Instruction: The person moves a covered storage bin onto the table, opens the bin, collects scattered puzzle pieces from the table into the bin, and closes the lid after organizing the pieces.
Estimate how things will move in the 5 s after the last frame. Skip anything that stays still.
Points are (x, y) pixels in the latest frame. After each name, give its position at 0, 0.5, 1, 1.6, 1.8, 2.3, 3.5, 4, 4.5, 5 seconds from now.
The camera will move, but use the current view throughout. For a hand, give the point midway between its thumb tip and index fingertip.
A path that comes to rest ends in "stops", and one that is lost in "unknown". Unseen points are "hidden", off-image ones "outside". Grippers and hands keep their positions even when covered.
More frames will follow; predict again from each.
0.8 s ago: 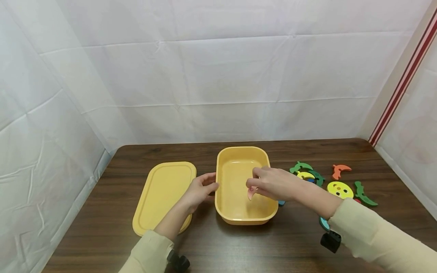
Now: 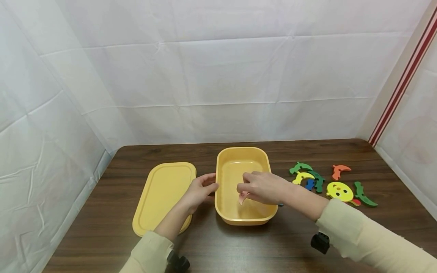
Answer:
right hand: (238, 194) (237, 196) (236, 196) (238, 194) (240, 191) (252, 184) (274, 188) (272, 198) (271, 200) (270, 197)

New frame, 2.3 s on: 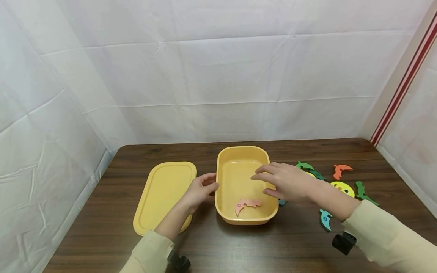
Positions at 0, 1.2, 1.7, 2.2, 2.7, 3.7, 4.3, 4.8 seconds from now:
medium blue puzzle piece: (283, 202) (283, 202) (283, 202) (283, 200) (282, 200) (281, 199) (282, 192) (285, 184)
right hand: (253, 184) (275, 188) (272, 198) (272, 200) (271, 196) (271, 195) (276, 189) (279, 181)

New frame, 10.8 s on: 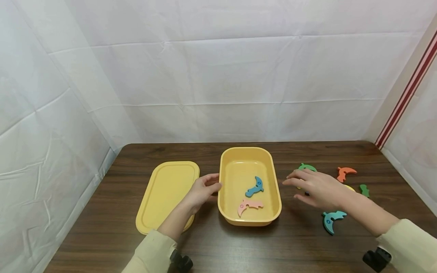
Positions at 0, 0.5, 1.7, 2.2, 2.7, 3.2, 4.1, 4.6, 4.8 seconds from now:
turquoise puzzle piece: (331, 218) (331, 218) (331, 218) (331, 218) (328, 221) (325, 220) (324, 213) (318, 206) (315, 202)
right hand: (282, 188) (289, 199) (311, 211) (316, 215) (316, 217) (312, 216) (315, 209) (309, 202) (307, 199)

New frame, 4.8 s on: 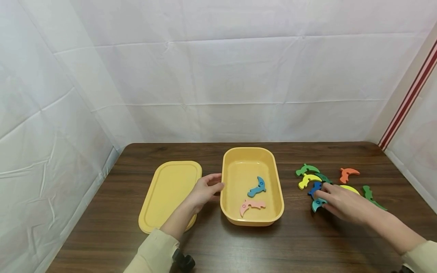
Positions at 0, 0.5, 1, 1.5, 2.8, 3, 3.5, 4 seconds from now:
turquoise puzzle piece: (318, 202) (314, 194) (309, 183) (301, 175) (273, 170) (267, 173) (253, 176) (244, 180)
right hand: (310, 200) (305, 192) (298, 181) (293, 173) (266, 168) (262, 170) (248, 173) (239, 176)

